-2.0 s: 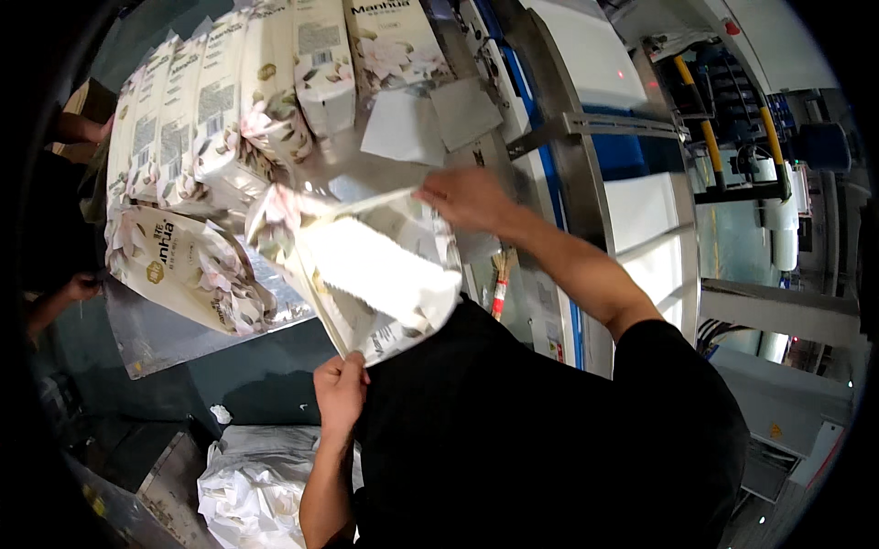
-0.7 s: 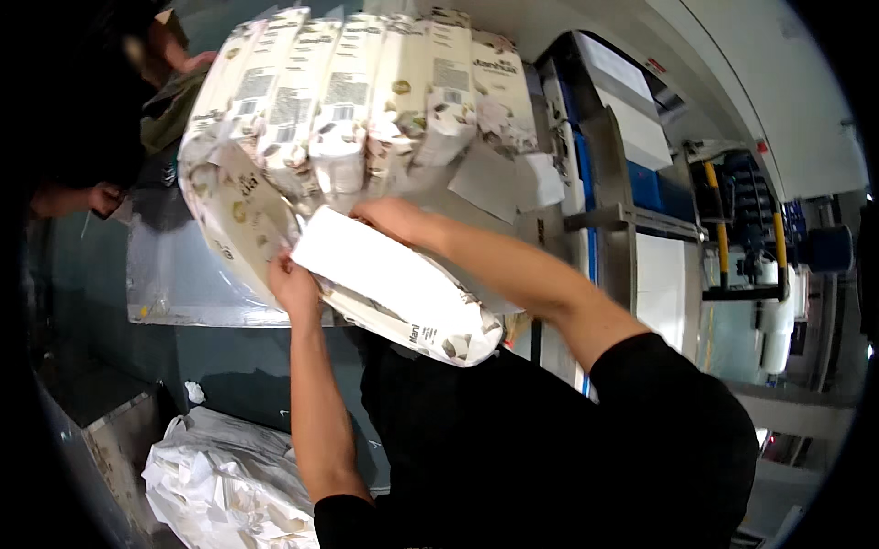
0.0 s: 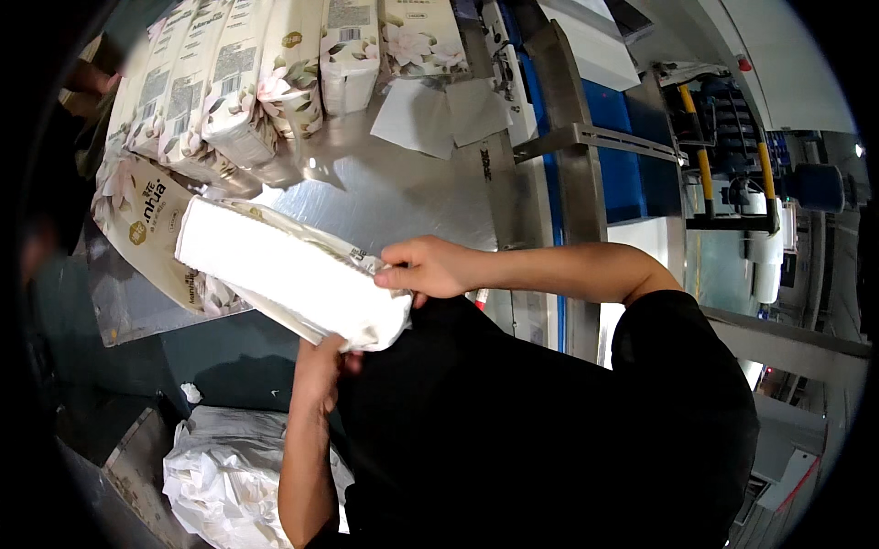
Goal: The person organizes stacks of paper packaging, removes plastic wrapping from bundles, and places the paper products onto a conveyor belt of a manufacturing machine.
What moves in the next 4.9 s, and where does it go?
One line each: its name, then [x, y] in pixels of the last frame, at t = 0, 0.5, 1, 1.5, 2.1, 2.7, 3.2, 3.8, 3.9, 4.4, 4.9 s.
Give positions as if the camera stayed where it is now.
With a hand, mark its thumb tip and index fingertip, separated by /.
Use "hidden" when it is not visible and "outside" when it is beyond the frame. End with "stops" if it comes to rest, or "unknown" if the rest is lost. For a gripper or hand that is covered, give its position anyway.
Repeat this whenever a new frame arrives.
white tissue paper stack: [286, 274] [275, 267] [283, 265] [301, 304] [318, 269] [319, 258] [316, 251] [315, 248] [316, 247] [296, 248] [301, 247]
floral plastic wrapper: [313, 250] [303, 234] [289, 205] [285, 246] [320, 150] [414, 129] stops
left hand: [337, 332]/[330, 319] [345, 345]/[344, 320] [328, 282]/[333, 273] [201, 269]/[182, 262] [230, 221]/[203, 225] [216, 222]/[198, 236] [205, 220]/[185, 239] stops
right hand: [378, 286]/[399, 287] [383, 273]/[391, 268] [383, 238]/[394, 228] [390, 290]/[381, 265] [433, 93]/[421, 82] [438, 278]/[422, 261] [410, 260]/[410, 238] [418, 247]/[406, 241] [424, 256]/[406, 240] [429, 241]/[435, 232] [456, 216]/[444, 187]

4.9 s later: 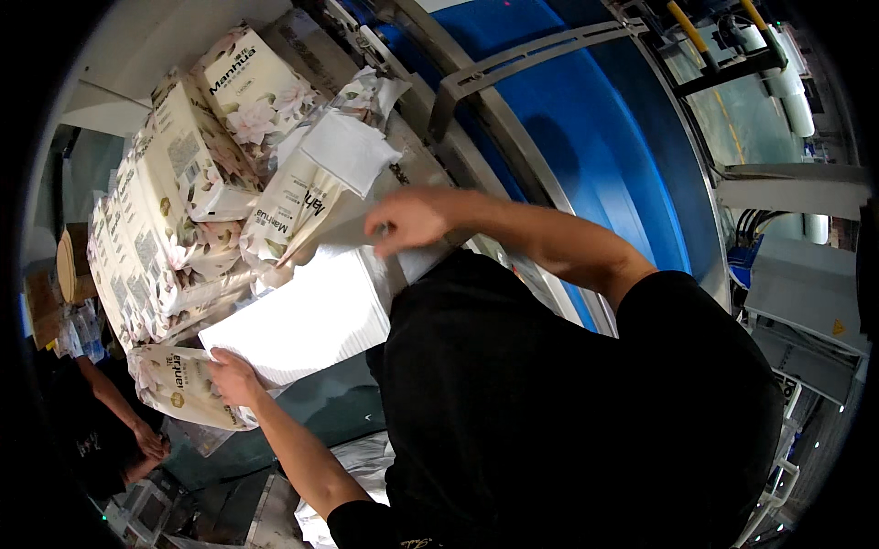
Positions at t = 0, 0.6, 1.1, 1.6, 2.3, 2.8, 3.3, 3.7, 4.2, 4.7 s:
white tissue paper stack: [299, 318] [298, 319] [300, 318] [297, 319] [292, 321] [311, 317] [597, 214] [644, 235] [636, 228] [651, 278]
left hand: [215, 349]/[212, 361] [214, 346]/[215, 360] [215, 348]/[215, 361] [216, 345]/[205, 357] [256, 370]/[239, 347] [278, 366]/[257, 348] [438, 262]/[386, 188] [619, 208]/[592, 147] [574, 234]/[552, 202] [496, 317]/[501, 307]
right hand: [385, 247]/[367, 218] [339, 192]/[334, 200] [376, 283]/[387, 274] [372, 303]/[362, 257] [367, 317]/[375, 269] [375, 326]/[387, 260] [659, 281]/[692, 227] [683, 256]/[672, 239] [661, 210]/[676, 184] [650, 258]/[673, 244]

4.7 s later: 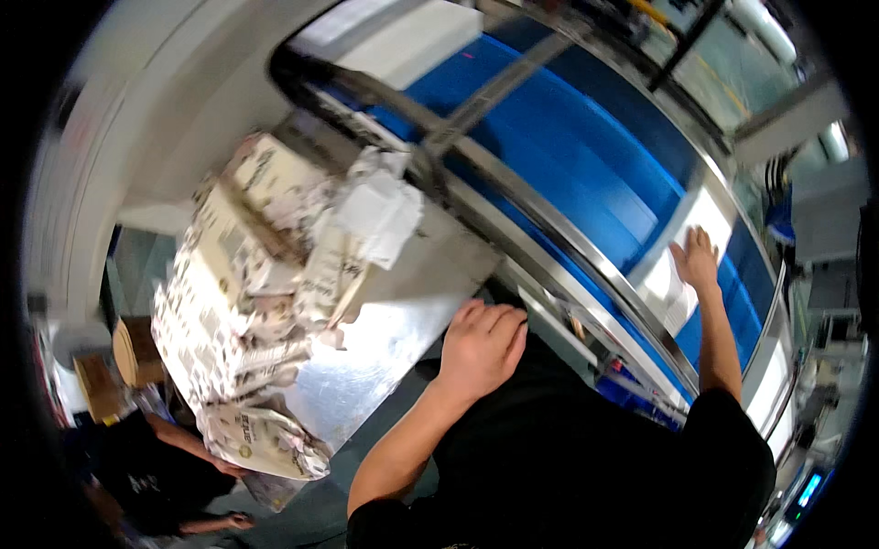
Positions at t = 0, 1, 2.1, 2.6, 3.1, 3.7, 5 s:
white tissue paper stack: hidden hidden hidden [352, 401] [318, 408] [347, 392] [345, 428]
floral plastic wrapper: [244, 240] [234, 252] [330, 400] [347, 401] [345, 403] [389, 387] [323, 388]
left hand: [525, 327]/[526, 316] [342, 405]/[334, 395] [340, 415]/[351, 419] [365, 458]/[379, 467] [285, 434]/[271, 433] [304, 420]/[300, 415] [365, 439]/[380, 422]
right hand: [672, 242]/[689, 221] [227, 234]/[241, 223] [348, 393]/[354, 374] [362, 345]/[373, 328] [274, 395]/[252, 384] [287, 381]/[281, 380] [377, 387]/[360, 382]

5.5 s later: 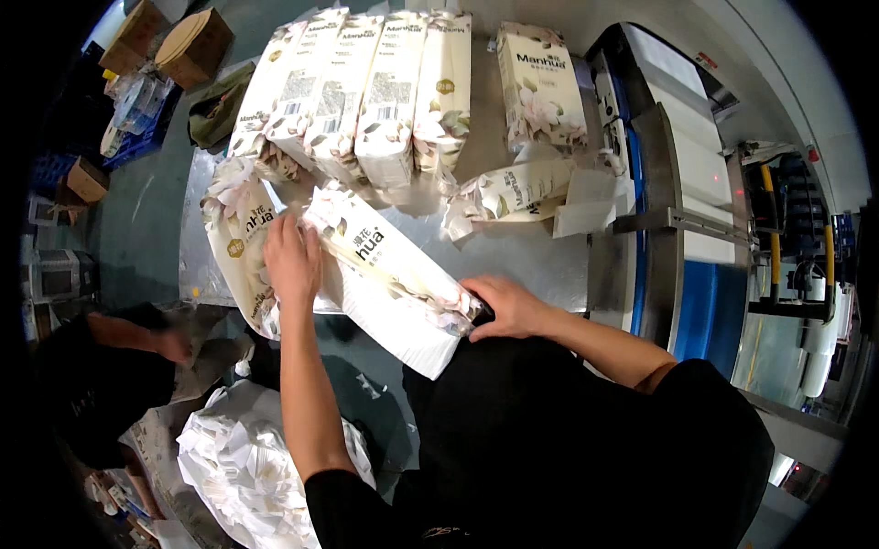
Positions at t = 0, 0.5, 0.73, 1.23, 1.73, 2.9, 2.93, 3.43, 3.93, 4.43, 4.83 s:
white tissue paper stack: [387, 313] [397, 316] [409, 312] [406, 297] [407, 278] [408, 276] [407, 275] [401, 275] [408, 298] [473, 289] [653, 316]
floral plastic wrapper: [389, 261] [400, 269] [410, 256] [509, 173] [576, 175] stops
left hand: [309, 233]/[290, 222] [327, 219]/[317, 228] [331, 224]/[314, 222] [338, 224]/[318, 225] [321, 219]/[299, 226] [314, 220]/[293, 226] [314, 219]/[292, 226] [308, 217]/[294, 224] [323, 297]/[312, 265] [351, 273]/[329, 230] [561, 273]/[546, 218]
right hand: [474, 328]/[465, 287] [489, 320]/[481, 305] [510, 270]/[499, 261] [636, 144]/[634, 129] [509, 310]/[502, 302] [519, 320]/[519, 313] [511, 319]/[513, 312] [472, 319]/[489, 304] [474, 346]/[515, 300] [543, 363]/[603, 295] [671, 381]/[700, 331]

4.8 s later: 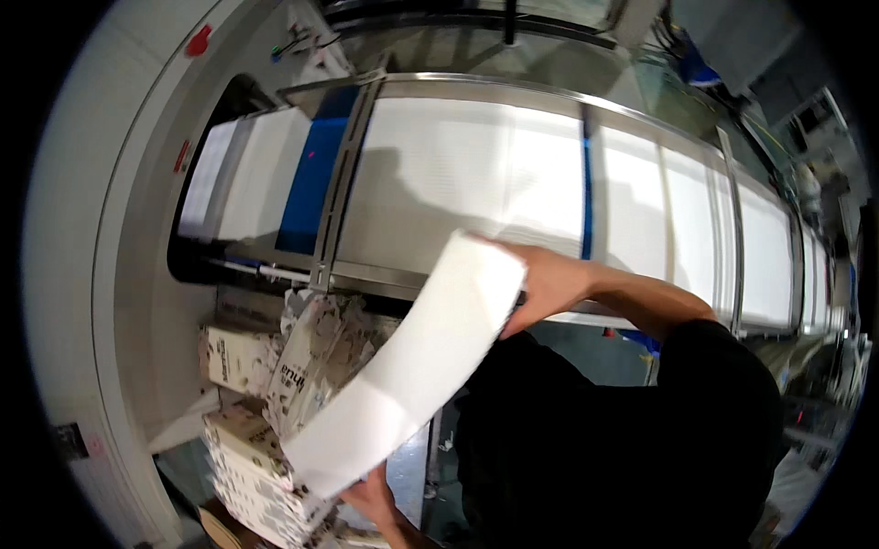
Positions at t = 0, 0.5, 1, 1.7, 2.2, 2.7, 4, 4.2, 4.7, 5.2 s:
floral plastic wrapper: [343, 360] [343, 360] [343, 360] [343, 360] [343, 360] [343, 360] [297, 387] [233, 354] [434, 533] [594, 507]
white tissue paper stack: [415, 368] [491, 234] [435, 146] [468, 192] [516, 195] [532, 223] hidden hidden hidden hidden
floral plastic wrapper: [305, 364] [305, 364] [305, 364] [305, 364] [305, 364] [305, 364] [282, 395] [207, 361] [439, 544] [603, 517]
floral plastic wrapper: outside outside outside outside outside outside outside outside [444, 538] [600, 503]
left hand: [370, 449]/[331, 447] [447, 312]/[371, 290] [381, 244]/[374, 245] [436, 273]/[415, 277] [497, 259]/[455, 245] [453, 353]/[444, 341] outside outside [448, 542]/[447, 544] [607, 491]/[600, 502]
right hand: [509, 345]/[465, 241] [596, 214]/[575, 131] [447, 92]/[438, 75] [453, 145]/[463, 117] [500, 148]/[512, 119] [470, 203]/[450, 167] [294, 360]/[275, 355] [247, 350]/[232, 337] [461, 514]/[447, 516] [600, 497]/[599, 495]

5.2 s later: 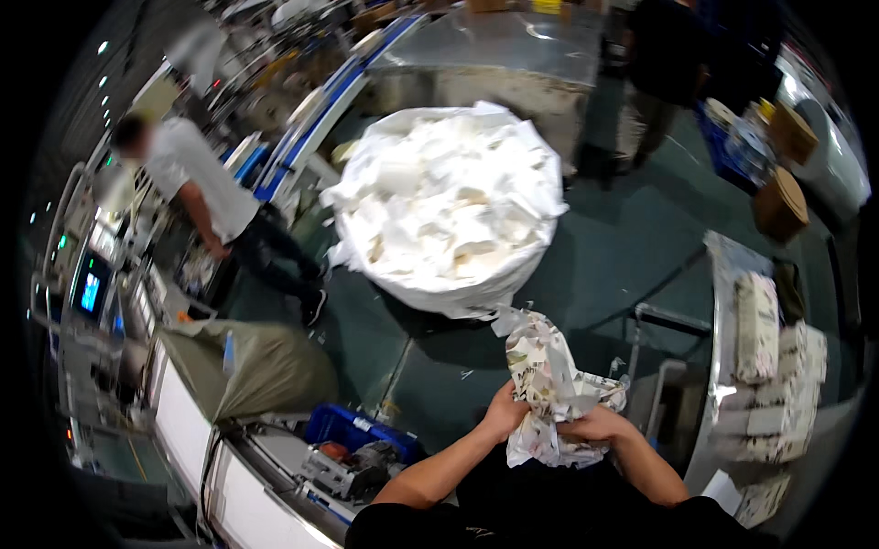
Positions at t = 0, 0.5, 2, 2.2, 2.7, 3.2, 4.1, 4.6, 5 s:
floral plastic wrapper: [552, 391] [265, 339] hidden hidden hidden hidden hidden hidden hidden
floral plastic wrapper: [549, 384] [258, 336] hidden hidden hidden hidden hidden hidden hidden
floral plastic wrapper: [543, 391] [248, 309] hidden hidden hidden hidden hidden hidden hidden
loose white tissue sheets: [722, 491] [722, 491] [722, 491] [722, 491] [722, 491] [722, 491] [707, 480] [694, 421] [587, 336]
folded white tissue sheet: [709, 495] [709, 495] [709, 495] [709, 495] [709, 495] [709, 495] [708, 474] [695, 421] [587, 336]
left hand: [531, 404]/[533, 378] [250, 349]/[241, 350] [234, 249]/[228, 250] [333, 206]/[333, 201] [519, 182]/[516, 177] [660, 445]/[664, 458] [701, 445]/[714, 420] [694, 411]/[689, 415] [586, 321]/[590, 327]
right hand: [556, 430]/[550, 416] [472, 329]/[472, 323] [432, 357]/[438, 360] [467, 392]/[470, 396] [521, 445]/[523, 448] [681, 501]/[690, 517] [687, 492]/[690, 490] [679, 419]/[682, 416] [614, 348]/[617, 328]

